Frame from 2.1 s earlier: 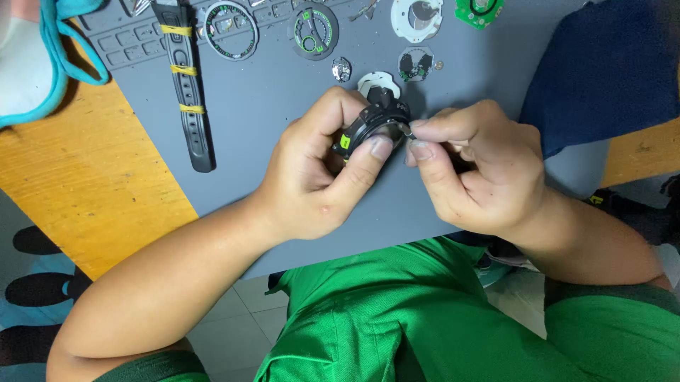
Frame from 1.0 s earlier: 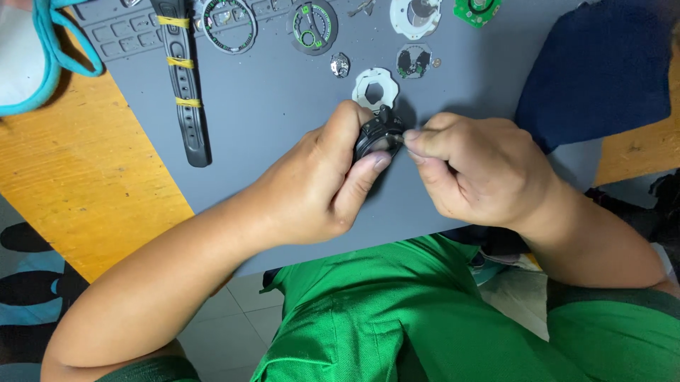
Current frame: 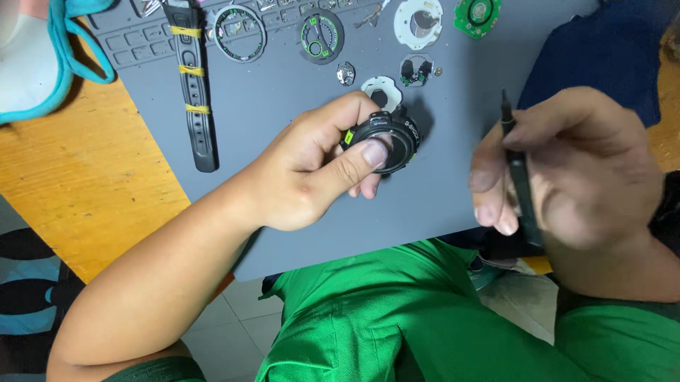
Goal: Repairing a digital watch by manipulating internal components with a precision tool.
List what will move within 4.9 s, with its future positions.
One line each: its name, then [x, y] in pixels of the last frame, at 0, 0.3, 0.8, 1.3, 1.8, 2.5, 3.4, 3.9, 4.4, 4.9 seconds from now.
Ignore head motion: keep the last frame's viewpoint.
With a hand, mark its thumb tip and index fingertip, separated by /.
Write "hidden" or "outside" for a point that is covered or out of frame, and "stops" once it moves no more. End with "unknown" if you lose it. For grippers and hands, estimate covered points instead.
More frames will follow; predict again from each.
black watch case: [384, 141] [385, 126] [360, 106] [364, 107] [365, 108] [365, 103] stops
dark gray precision screwdriver: [520, 175] [582, 102] [531, 141] [517, 120] [525, 116] [522, 110] [525, 131] [521, 149] [523, 168] [514, 146]
left hand: [377, 147]/[376, 156] [381, 139]/[392, 133] [359, 120]/[373, 116] [366, 131]/[377, 116] [363, 133]/[368, 129] [348, 99]/[379, 112] [356, 103]/[378, 109] [359, 110]/[380, 104] [358, 120]/[370, 118] [359, 117]/[375, 104]
right hand: [536, 155]/[520, 143] [545, 108]/[496, 89] [438, 143]/[421, 113] [441, 140]/[433, 98] [453, 130]/[438, 102] [455, 119]/[441, 101] [453, 125]/[443, 110] [436, 133]/[431, 113] [427, 138]/[428, 114] [432, 136]/[434, 111]

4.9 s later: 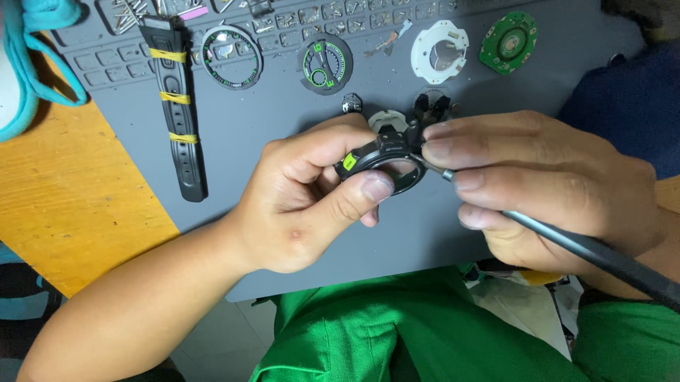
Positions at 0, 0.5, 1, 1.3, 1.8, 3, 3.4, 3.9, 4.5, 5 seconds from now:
dark gray precision screwdriver: [563, 241] [557, 245] [554, 252] [552, 251] [552, 250] [554, 237] [555, 238] [553, 237] [551, 236] [548, 246]
left hand: [381, 184]/[398, 163] [377, 184]/[391, 171] [378, 185]/[393, 168] [382, 184]/[392, 165] [379, 186]/[390, 169] [377, 180]/[393, 174] [377, 181]/[392, 179] [379, 179]/[394, 179] stops
right hand: [462, 202]/[469, 184] [460, 213]/[461, 200] [454, 232]/[458, 208] [454, 227]/[456, 205] [462, 238]/[453, 204] [462, 222]/[466, 191] [459, 196]/[469, 196] [461, 210]/[466, 192] [461, 223]/[466, 194] [451, 212]/[451, 187]

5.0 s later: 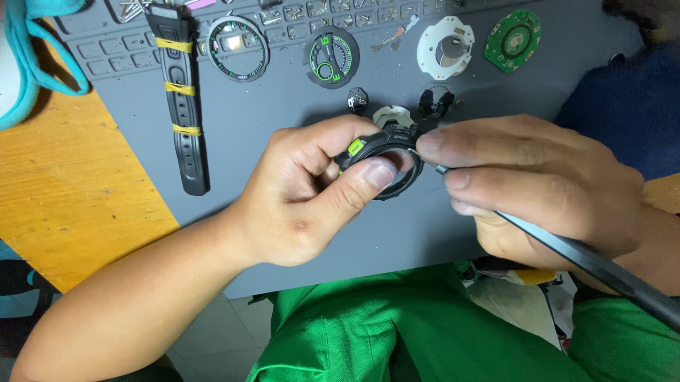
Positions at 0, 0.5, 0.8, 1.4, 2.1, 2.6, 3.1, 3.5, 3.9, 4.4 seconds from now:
black watch case: [385, 159] [383, 171] [383, 181] [387, 199] [395, 200] [393, 195] [392, 201] [391, 202] [393, 206] [396, 197]
dark gray precision screwdriver: [559, 243] [566, 273] [579, 279] [575, 297] [599, 269] [586, 261] [633, 257] [648, 243] [638, 247] [606, 266]
left hand: [384, 169]/[401, 169] [380, 171]/[397, 173] [381, 181]/[397, 186] [386, 193]/[399, 203] [400, 204]/[404, 201] [397, 198]/[406, 197] [395, 200]/[401, 203] [395, 202]/[401, 207] [390, 208]/[401, 207] [384, 205]/[406, 200]
right hand: [458, 208]/[461, 183] [438, 190]/[447, 184] [448, 195]/[452, 196] [447, 192]/[450, 217] [453, 199]/[460, 217] [447, 184]/[457, 204] [474, 205]/[463, 216] [474, 204]/[467, 209] [480, 217]/[473, 207] [507, 236]/[486, 222]

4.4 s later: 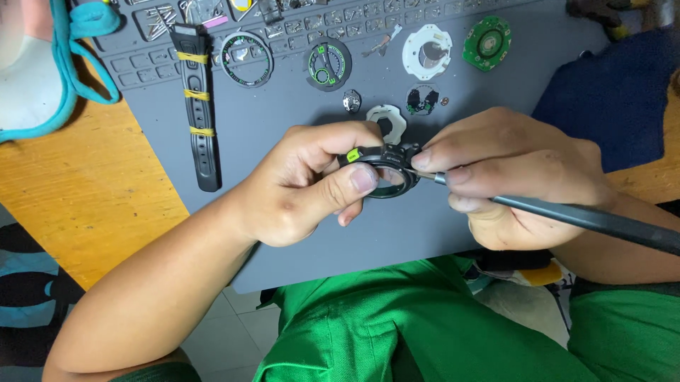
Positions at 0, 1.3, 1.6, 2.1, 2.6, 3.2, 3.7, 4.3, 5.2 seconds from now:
black watch case: [381, 170] [378, 169] [382, 173] [380, 170] [384, 165] [381, 150] stops
dark gray precision screwdriver: [552, 210] [545, 192] [559, 184] [557, 195] [512, 203] [501, 235] [503, 229] [508, 228] [510, 229]
left hand: [371, 173]/[391, 175] [371, 171]/[385, 180] [376, 175]/[384, 185] [363, 155]/[383, 175] [368, 160]/[391, 171] [369, 173]/[386, 157] [373, 171]/[383, 159] [372, 172]/[383, 160] [373, 172]/[386, 165]
right hand: [472, 193]/[457, 186] [445, 179]/[436, 177] [449, 177]/[439, 183] [462, 174]/[473, 178] [454, 190]/[443, 166] [463, 239]/[458, 205] [467, 228]/[464, 200] [476, 238]/[469, 200] [479, 227]/[471, 200]

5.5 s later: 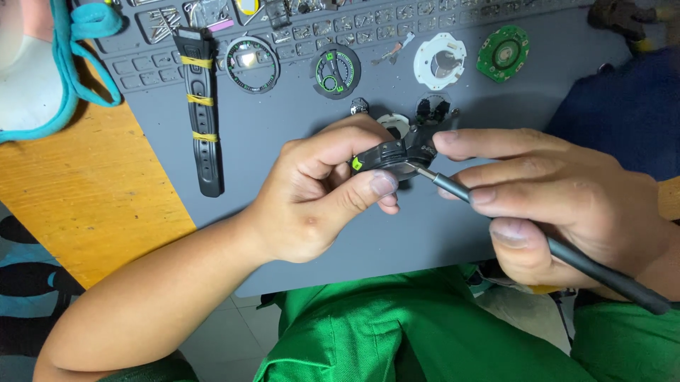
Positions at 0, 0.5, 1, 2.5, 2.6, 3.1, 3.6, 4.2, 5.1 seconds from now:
black watch case: [395, 156] [393, 170] [389, 167] [388, 172] [387, 173] [386, 161] [386, 168] [380, 158] [392, 150]
dark gray precision screwdriver: [540, 236] [561, 239] [527, 263] [546, 276] [540, 276] [466, 279] [549, 276] [467, 275] [622, 255]
left hand: [385, 178]/[395, 174] [392, 190]/[400, 184] [389, 182]/[395, 183] [378, 187]/[388, 179] [379, 188]/[383, 182] [374, 171]/[378, 167] [379, 184]/[382, 177] [375, 174]/[383, 164] [377, 160]/[396, 153]
right hand: [497, 196]/[489, 216] [493, 209]/[484, 208] [468, 224]/[474, 223] [496, 236]/[474, 219] [491, 238]/[469, 217] [439, 254]/[434, 224] [496, 230]/[472, 217] [433, 246]/[436, 221] [565, 233]/[512, 180]

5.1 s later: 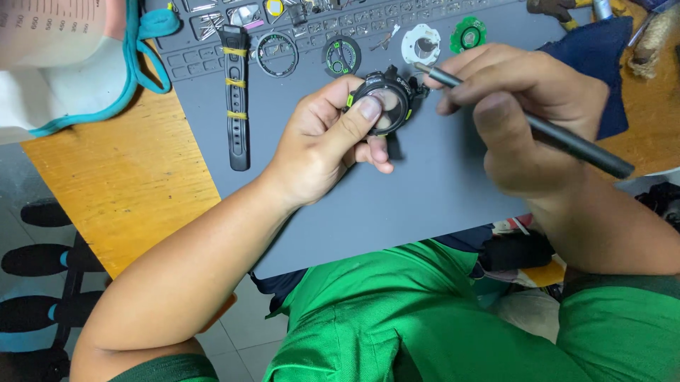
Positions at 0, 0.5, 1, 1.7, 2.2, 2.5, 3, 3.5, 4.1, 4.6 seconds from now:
black watch case: [384, 103] [383, 97] [341, 110] [303, 93] [314, 102] [316, 102] [317, 102] [316, 100] [320, 106] [335, 130]
dark gray precision screwdriver: [527, 120] [536, 95] [516, 95] [428, 122] [418, 130] [416, 127] [424, 137] [427, 142] [424, 142] [428, 148]
left hand: [373, 107]/[387, 110] [358, 87]/[377, 105] [327, 67]/[392, 103] [274, 54]/[326, 74] [292, 55]/[351, 86] [297, 58]/[352, 88] [300, 56]/[355, 91] [298, 57]/[353, 89] [302, 62]/[351, 107] [352, 137]/[354, 117]
right hand: [488, 103]/[461, 98] [500, 114]/[487, 64] [517, 249]/[482, 95] [415, 129]/[400, 108] [410, 134]/[388, 116] [408, 129]/[386, 115] [422, 139]/[395, 118] [426, 142]/[398, 122] [424, 143]/[393, 125] [427, 160]/[395, 138]

